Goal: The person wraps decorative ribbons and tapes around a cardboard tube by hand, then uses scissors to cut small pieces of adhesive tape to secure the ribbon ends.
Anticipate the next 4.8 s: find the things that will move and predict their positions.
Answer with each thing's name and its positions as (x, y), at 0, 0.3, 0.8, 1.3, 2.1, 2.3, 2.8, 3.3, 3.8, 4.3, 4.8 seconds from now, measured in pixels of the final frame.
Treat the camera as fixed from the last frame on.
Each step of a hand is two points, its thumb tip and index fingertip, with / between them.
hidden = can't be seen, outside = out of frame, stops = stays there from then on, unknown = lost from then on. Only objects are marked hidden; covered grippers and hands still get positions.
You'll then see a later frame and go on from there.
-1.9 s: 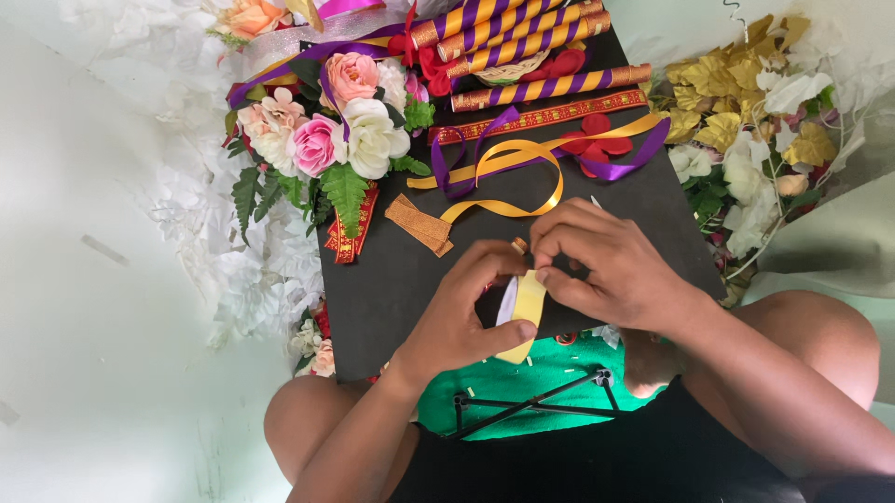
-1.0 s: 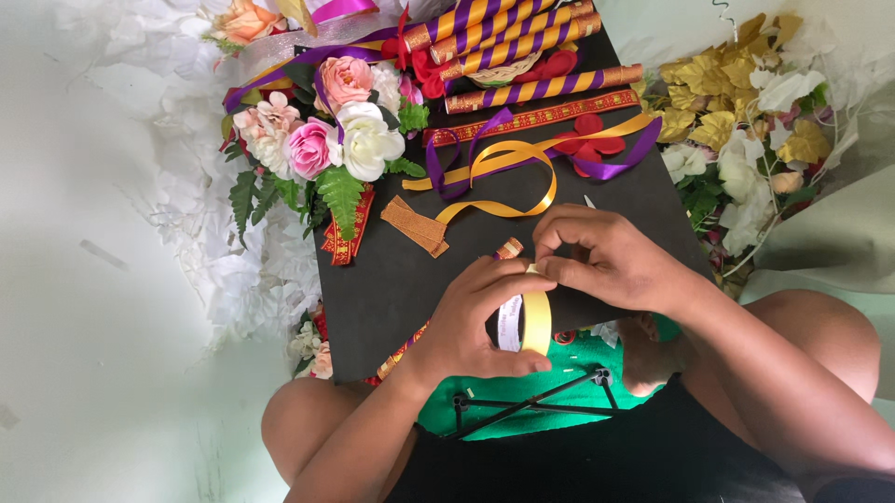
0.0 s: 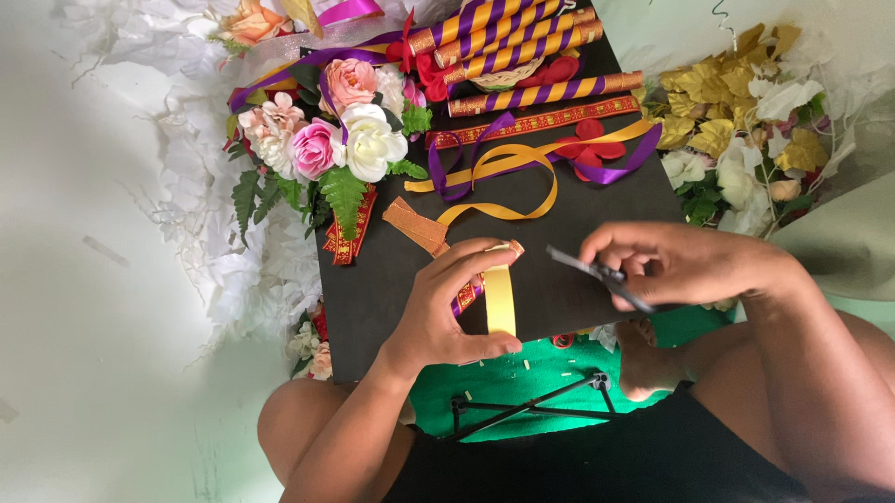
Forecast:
roll of yellow tape: (499, 300) (512, 317) (517, 328) (461, 260) (574, 225) (629, 216) stops
black-handled scissors: (604, 277) (576, 290) (573, 306) (610, 247) (570, 263) (570, 263) (570, 263) (563, 258) (538, 283) (526, 292) (524, 290)
cut piece of pale yellow tape: hidden hidden hidden (416, 194) (451, 236) (476, 242) (516, 282) (460, 238) (474, 239) (494, 250) (492, 253)
left hand: (522, 346)/(518, 256) (535, 367)/(530, 273) (537, 379)/(543, 284) (491, 299)/(424, 187) (458, 258)/(465, 230) (482, 266)/(488, 253) (523, 293)/(518, 261) (465, 245)/(459, 235) (472, 243)/(466, 230) (490, 255)/(482, 242) (487, 258)/(483, 244)
right hand: (613, 303)/(579, 272) (588, 330)/(559, 291) (587, 323)/(544, 302) (597, 268)/(615, 242) (585, 246)/(583, 233) (615, 243)/(618, 239) (532, 278)/(526, 276) (576, 282)/(582, 264) (521, 320)/(512, 275) (508, 312)/(505, 292) (504, 309)/(497, 287)

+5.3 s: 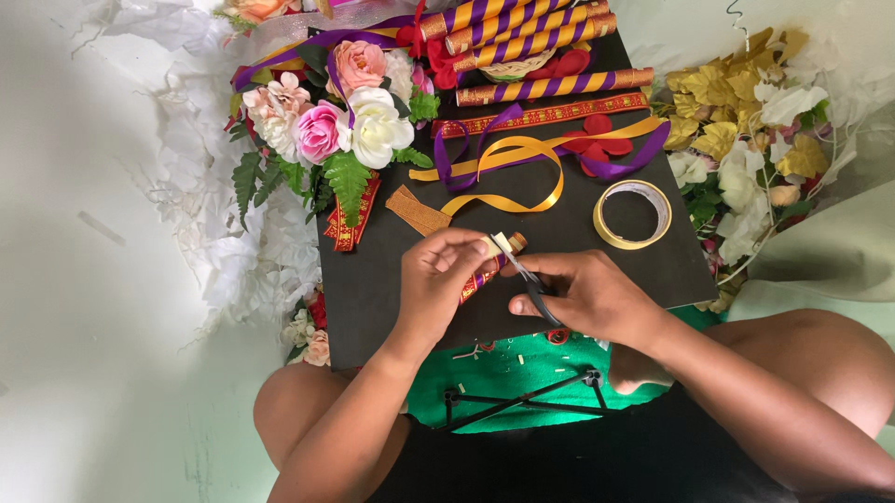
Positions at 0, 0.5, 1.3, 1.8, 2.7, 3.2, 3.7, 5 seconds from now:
black-handled scissors: (530, 282) (550, 313) (573, 244) (510, 318) (552, 239) (517, 286) (515, 284) (541, 313)
cut piece of pale yellow tape: (492, 245) (506, 250) (493, 238) (446, 217) (503, 254) (483, 241) (483, 242) (497, 256)
small strip of pale yellow tape: hidden (510, 290) (515, 256) (517, 286) (520, 336) stops
left hand: (487, 247)/(486, 235) (505, 278)/(514, 234) (505, 263)/(494, 221) (444, 222)/(448, 207) (506, 262)/(506, 253) (479, 244)/(479, 234) (490, 247)/(487, 236) (502, 287)/(510, 239)
right hand: (513, 309)/(506, 280) (538, 349)/(521, 300) (515, 266)/(546, 236) (528, 333)/(513, 309) (502, 266)/(518, 230) (486, 317)/(494, 284) (484, 313)/(491, 282) (523, 349)/(547, 322)

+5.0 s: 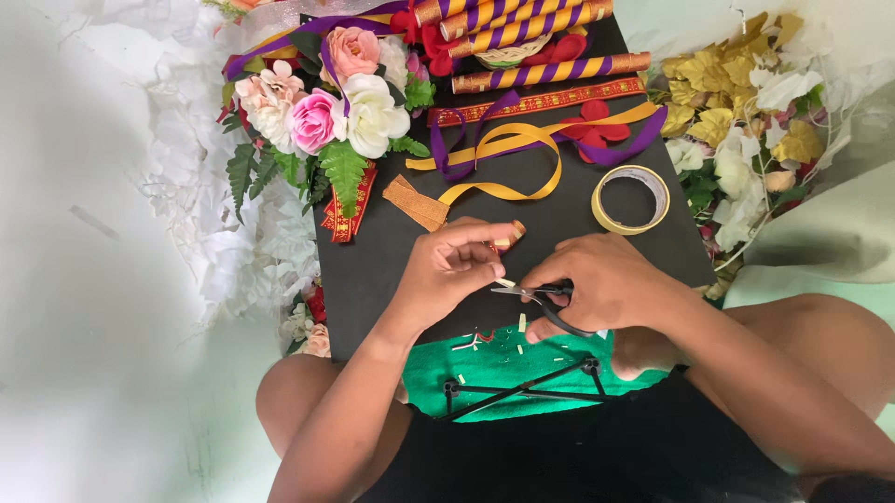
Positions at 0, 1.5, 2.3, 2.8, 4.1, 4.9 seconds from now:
black-handled scissors: (544, 299) (524, 308) (567, 220) (550, 226) (524, 273) (530, 267)
cut piece of pale yellow tape: (499, 243) hidden (498, 234) (508, 244) (493, 234) (468, 223)
small strip of pale yellow tape: (505, 282) hidden (539, 323) stops
left hand: (505, 274)/(512, 226) (458, 219)/(463, 200) (504, 249)/(479, 203) (513, 248)/(509, 242) (491, 237)/(494, 243) (470, 226)/(472, 223)
right hand: (527, 336)/(550, 308) (543, 316)/(532, 311) (512, 253)/(527, 214) (514, 255)/(522, 223) (492, 305)/(501, 278) (496, 296)/(501, 254)

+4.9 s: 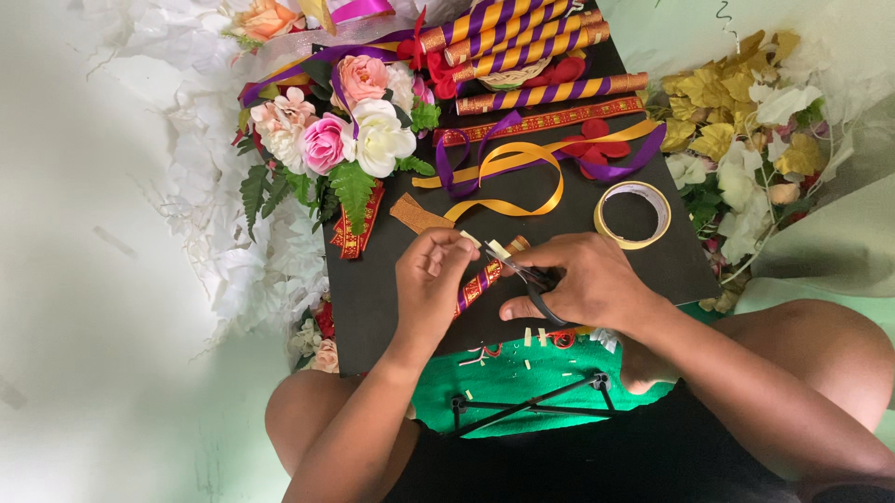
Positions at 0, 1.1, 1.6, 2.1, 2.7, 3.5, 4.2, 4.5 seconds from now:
black-handled scissors: (527, 281) (624, 219) (622, 206) stops
cut piece of pale yellow tape: (470, 239) (475, 224) (484, 230) (454, 222) (468, 235) (530, 246) (532, 222) (518, 242)
short copper glitter ribbon strip: hidden hidden hidden hidden hidden hidden (442, 220) (497, 239)
small strip of pale yellow tape: (498, 249) (489, 242) (501, 246) (547, 320) (558, 333) stops
left hand: (472, 242)/(474, 239) (475, 246)/(478, 232) (480, 251)/(487, 237) (459, 232)/(456, 224) (475, 239)/(471, 240) (451, 232)/(466, 222) (437, 214)/(443, 206) (495, 240)/(495, 232)
right hand: (498, 310)/(503, 268) (590, 239)/(647, 225) (539, 239)/(534, 230) (550, 303)/(550, 311) (560, 321)/(568, 318) (539, 241)/(533, 237) (542, 224)/(540, 219) (523, 234)/(521, 230)

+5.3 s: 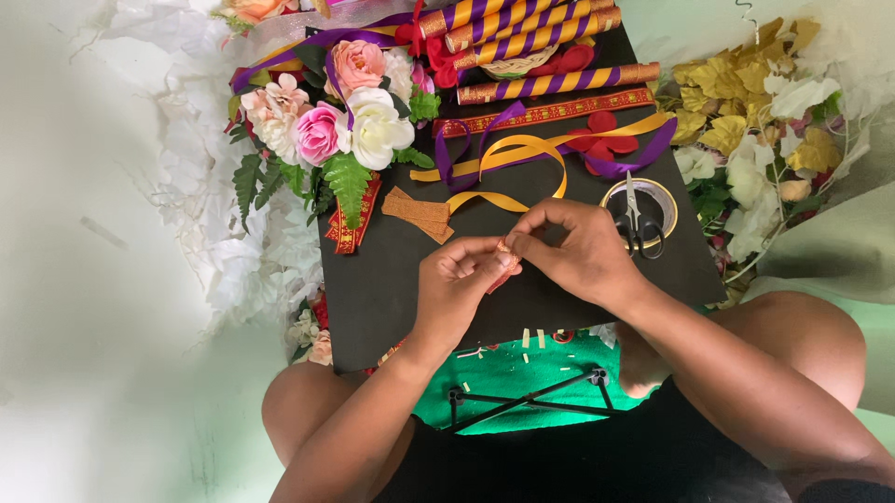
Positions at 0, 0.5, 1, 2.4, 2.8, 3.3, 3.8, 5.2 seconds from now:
tube wrapped in red and purple ribbon: (385, 359) (385, 359) (488, 275) (470, 298) (475, 297) (477, 298) (478, 299) (485, 288)
cut piece of pale yellow tape: (505, 247) (491, 248) (573, 201) hidden hidden hidden hidden hidden
short copper glitter ribbon strip: (501, 274) (489, 269) (557, 232) (506, 247) (505, 248) (507, 249) (504, 251) (503, 233)
left hand: (514, 259)/(511, 238) (494, 251)/(493, 253) (518, 274)/(496, 217) (503, 248)/(504, 215) (500, 246)/(503, 217) (494, 243)/(504, 219) (489, 239)/(505, 221) (496, 249)/(494, 219)
right hand: (514, 243)/(514, 242) (495, 270)/(498, 247) (573, 210)/(577, 199) (505, 247)/(511, 205) (505, 250)/(509, 207) (505, 254)/(510, 211) (505, 255)/(510, 213) (514, 236)/(515, 221)

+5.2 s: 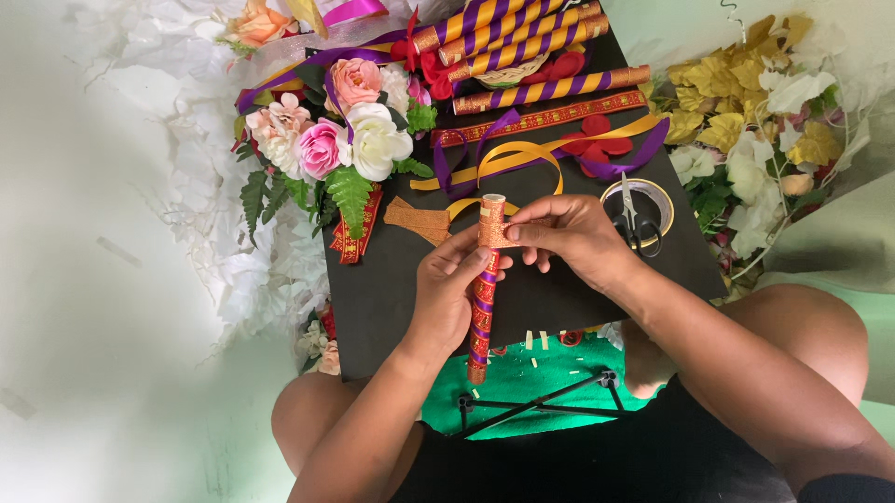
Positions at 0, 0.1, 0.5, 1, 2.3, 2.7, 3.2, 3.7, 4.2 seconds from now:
short copper glitter ribbon strip: (499, 235) (500, 235) (500, 237) (499, 236) (493, 233) (494, 235) (501, 247) (468, 227) (468, 226)
left hand: (492, 251)/(490, 222) (492, 250)/(492, 223) (494, 254)/(494, 227) (492, 255)/(489, 232) (484, 244)/(489, 219) (485, 241)/(498, 226) (508, 260)/(514, 247) (473, 238)/(478, 226) (474, 235)/(478, 222)
right hand: (510, 237)/(511, 223) (508, 234)/(508, 223) (506, 236)/(507, 226) (501, 240)/(504, 229) (507, 233)/(502, 227) (501, 235)/(497, 215) (508, 252)/(500, 231) (569, 324)/(561, 313) (567, 324)/(571, 331)

